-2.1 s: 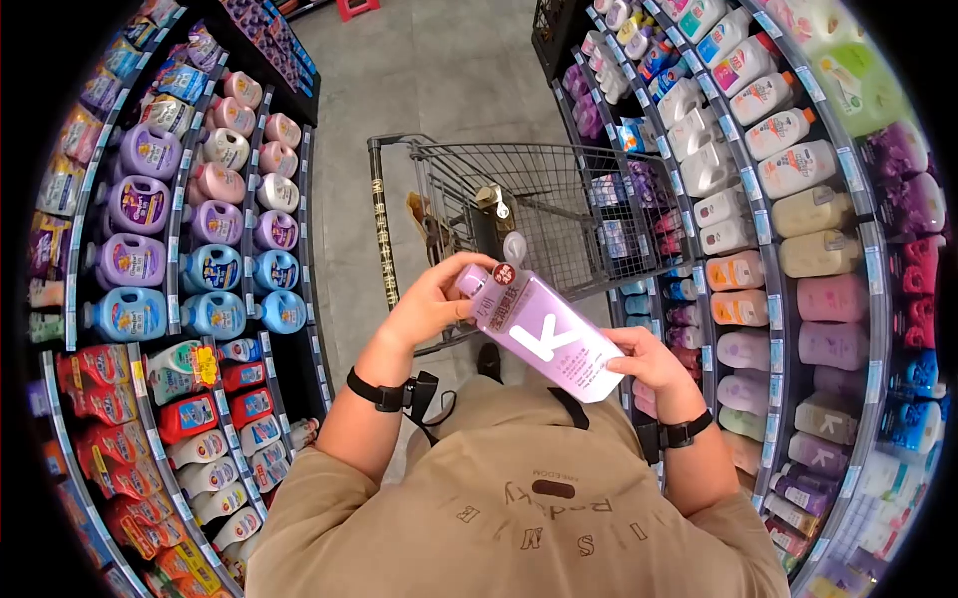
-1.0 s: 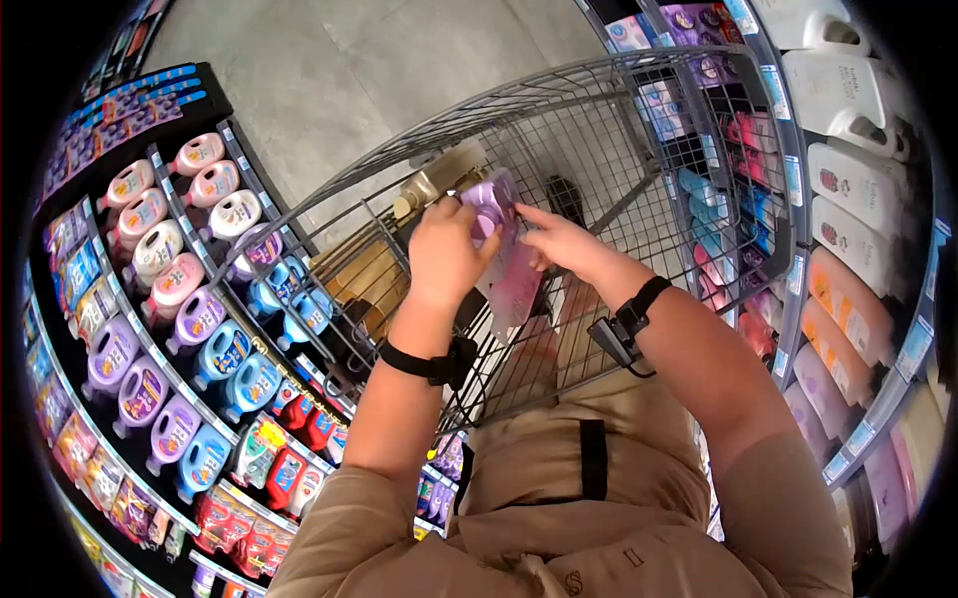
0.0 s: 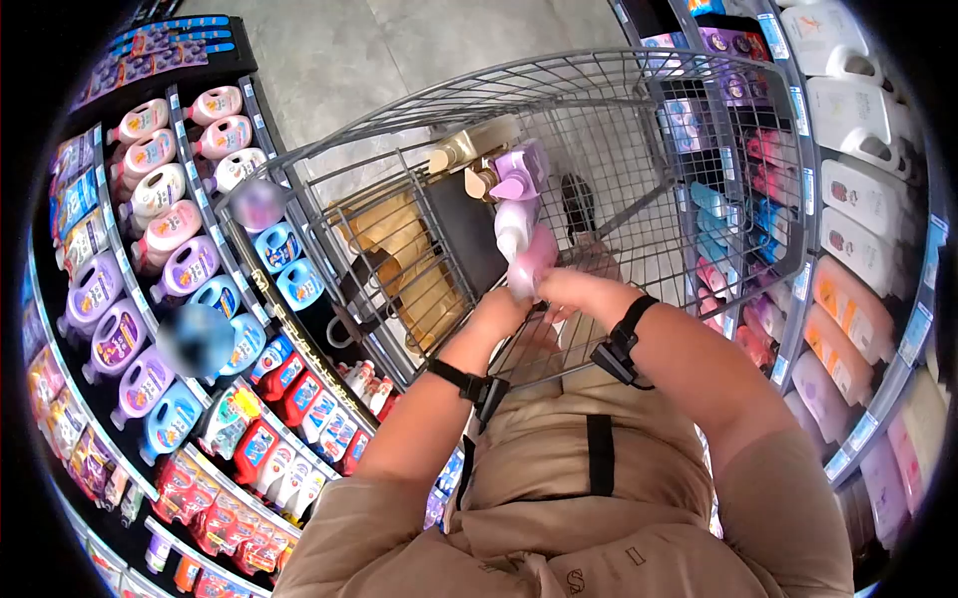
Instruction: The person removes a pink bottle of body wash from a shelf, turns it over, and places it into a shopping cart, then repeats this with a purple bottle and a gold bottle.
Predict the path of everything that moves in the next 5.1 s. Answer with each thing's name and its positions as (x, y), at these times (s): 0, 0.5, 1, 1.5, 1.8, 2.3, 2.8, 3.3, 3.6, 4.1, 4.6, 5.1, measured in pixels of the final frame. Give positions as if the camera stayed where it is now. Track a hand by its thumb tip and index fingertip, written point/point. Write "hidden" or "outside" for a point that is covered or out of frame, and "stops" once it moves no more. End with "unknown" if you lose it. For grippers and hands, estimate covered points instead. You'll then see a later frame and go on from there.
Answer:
pink pump bottle: (531, 262) (526, 291) (515, 526) (621, 597) (730, 579) (831, 582) (878, 518) (894, 510) (900, 498) (903, 476) stops
left hand: (531, 294)/(516, 305) (527, 314)/(499, 313) (506, 545)/(483, 535) outside/(640, 592) (706, 563)/(747, 547) (839, 552)/(858, 562) (875, 497)/(904, 490) unknown
right hand: (533, 293)/(529, 290) (529, 307)/(531, 287) (521, 480)/(513, 450) (616, 571)/(649, 538) (714, 583)/(751, 553) (817, 569)/(846, 576) (860, 522)/(882, 500) (888, 504)/(898, 490) (894, 500)/(899, 478) (878, 485)/(895, 464) (732, 482)/(763, 455) (585, 497)/(584, 461)

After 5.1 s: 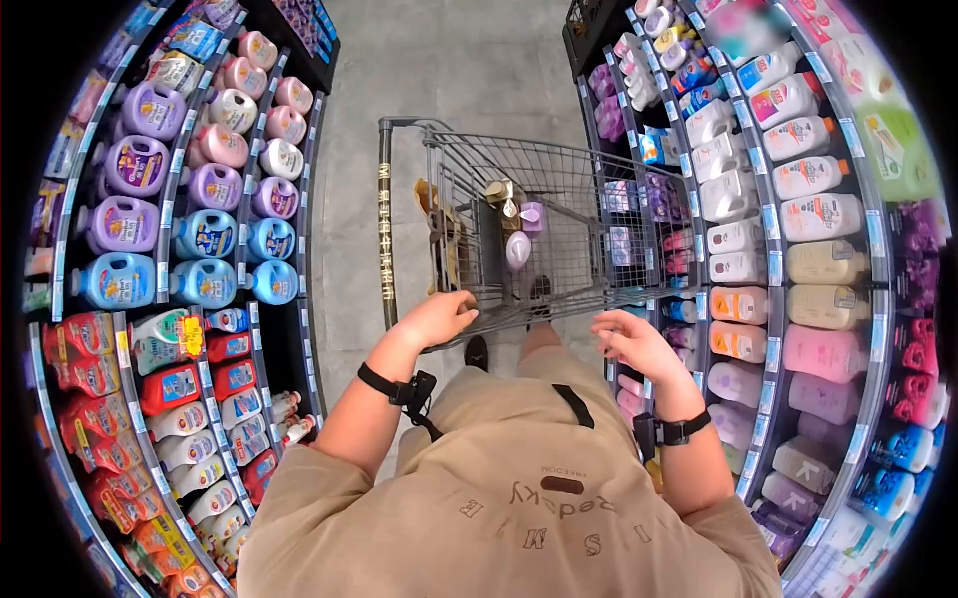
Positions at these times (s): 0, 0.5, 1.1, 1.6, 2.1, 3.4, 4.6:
pale lavender rounded pump bottle: (518, 250) (518, 250) (520, 249) (538, 270) (541, 256) (781, 445) (817, 415)
left hand: (475, 310)/(472, 300) (521, 254)/(504, 244) (526, 253)/(512, 249) (535, 267)/(538, 256) (531, 273)/(528, 232) (774, 426)/(802, 415) (806, 403)/(822, 388)
right hand: (602, 332)/(595, 316) (559, 268)/(554, 267) (533, 272)/(529, 257) (542, 283)/(538, 263) (547, 278)/(548, 251) (767, 448)/(796, 436) (811, 419)/(814, 416)

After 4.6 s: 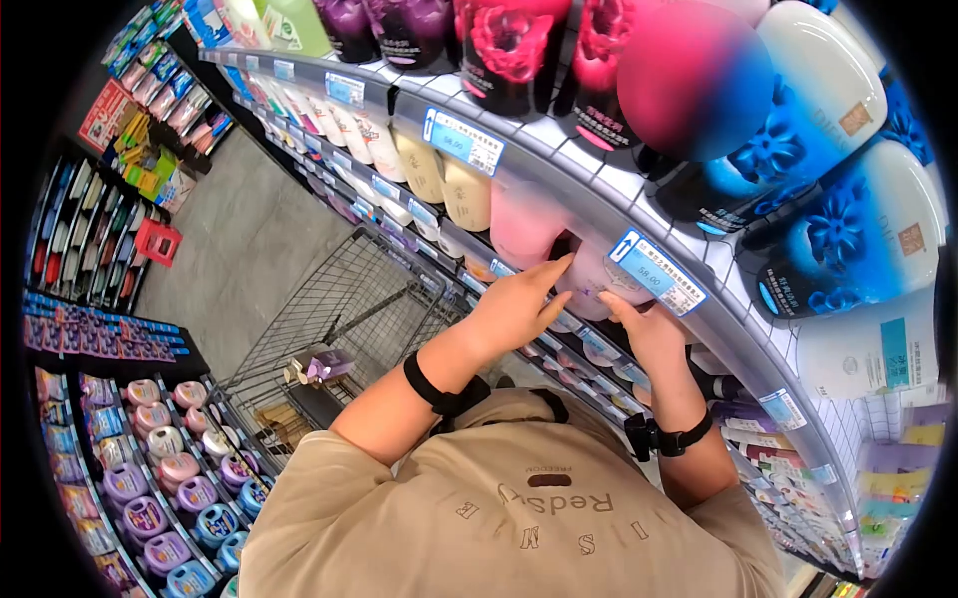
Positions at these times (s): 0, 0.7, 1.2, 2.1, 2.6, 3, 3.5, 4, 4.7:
purple K pump bottle: (329, 365) (329, 365) (329, 365) (329, 365) (329, 365) (326, 361) (336, 379) (310, 406) (356, 478)
pale lavender rounded pump bottle: (605, 280) (591, 264) (590, 276) stops
left hand: (565, 293)/(568, 249) (357, 368)/(364, 351) (271, 466)/(269, 452) (284, 444)/(284, 435) (315, 378)/(304, 370) (320, 362)/(318, 369) (319, 380)/(316, 376) (283, 425)/(268, 394) (346, 504)/(336, 465)
right hand: (601, 295)/(615, 278) (591, 279)/(618, 263) (395, 378)/(406, 361) (317, 400)/(322, 395) (334, 372)/(338, 364) (331, 380)/(330, 365) (337, 378)/(327, 361) (302, 414)/(307, 392) (357, 512)/(354, 475)

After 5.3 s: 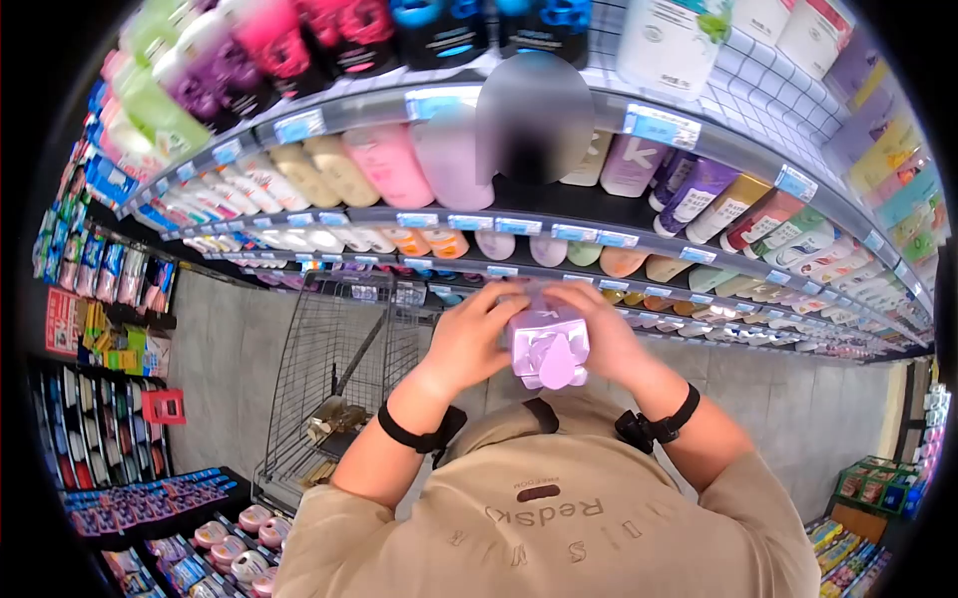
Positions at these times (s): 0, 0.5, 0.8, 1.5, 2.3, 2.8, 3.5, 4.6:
purple K pump bottle: (548, 338) (647, 242) (638, 207) (645, 196) stops
left hand: (521, 339)/(525, 301) (623, 230)/(641, 196) (619, 219)/(622, 178) (645, 205)/(617, 187) (515, 296)/(506, 278) (371, 478)/(362, 468) (346, 517)/(345, 512) (331, 420)/(336, 427)
right hand: (558, 333)/(547, 290) (663, 247)/(667, 192) (663, 237)/(670, 189) (684, 265)/(673, 215) (625, 317)/(608, 300) (436, 420)/(423, 408) (363, 465)/(356, 459) (344, 424)/(343, 412)

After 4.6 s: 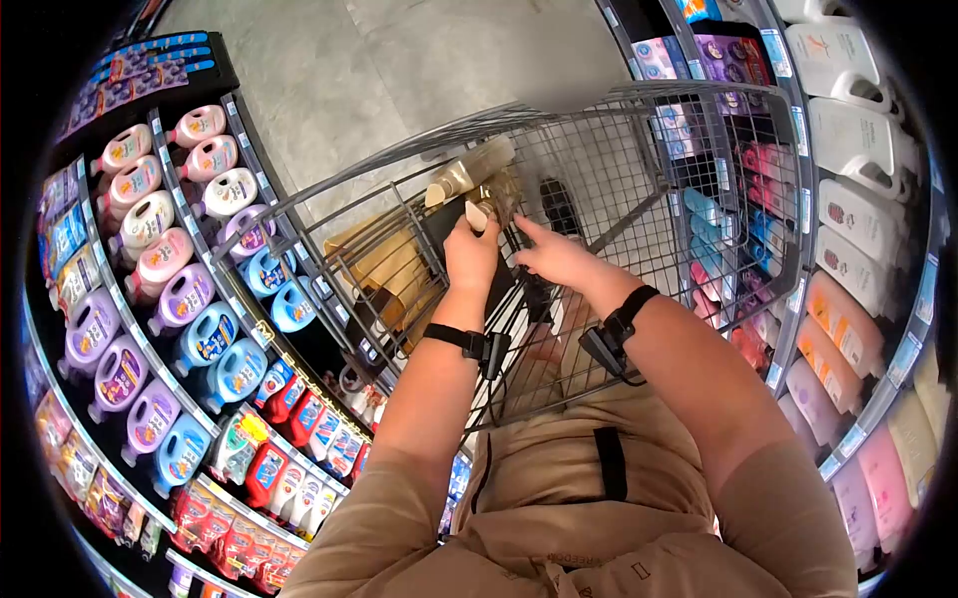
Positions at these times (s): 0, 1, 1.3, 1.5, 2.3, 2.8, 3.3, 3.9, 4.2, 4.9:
clear amber pump bottle: (491, 208) (563, 497) (639, 534) (684, 543) (788, 563) (821, 532) (828, 528) stops
left hand: (494, 211)/(481, 215) (543, 563)/(564, 551) (600, 575)/(631, 553) (662, 578)/(688, 558) (791, 560)/(811, 570) (812, 539)/(840, 533) (802, 545)/(829, 533) (737, 566)/(763, 553) (602, 562)/(624, 548) (432, 432)/(424, 404)
right hand: (514, 254)/(516, 208) (579, 514)/(586, 480) (631, 578)/(664, 535) (673, 579)/(711, 536) (776, 571)/(800, 575) (807, 540)/(828, 535) (825, 538)/(834, 523) (829, 537)/(836, 521) (801, 519)/(813, 508) (649, 464)/(644, 440)

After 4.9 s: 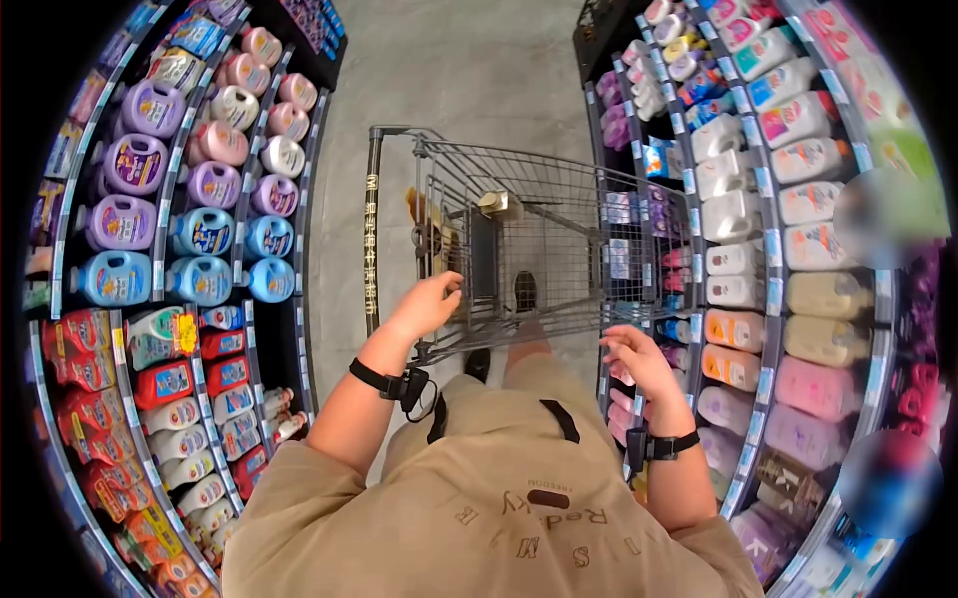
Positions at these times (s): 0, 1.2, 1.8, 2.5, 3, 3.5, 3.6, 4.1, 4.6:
beige gold K pump bottle: (500, 206) (517, 223) (544, 264) (591, 345) (651, 411) (695, 506) (710, 506) (736, 513) (743, 503)
left hand: (459, 290)/(458, 276) (520, 224)/(516, 213) (549, 248)/(551, 226) (584, 399)/(593, 313) (641, 462)/(687, 381) (702, 540)/(733, 514) (713, 536)/(741, 507) (754, 522)/(776, 523) (754, 505)/(780, 500)
right hand: (613, 340)/(606, 331) (537, 245)/(540, 233) (550, 281)/(552, 255) (619, 356)/(614, 348) (677, 463)/(681, 438) (690, 541)/(697, 512) (709, 538)/(716, 515) (728, 546)/(759, 533) (733, 551)/(763, 531)

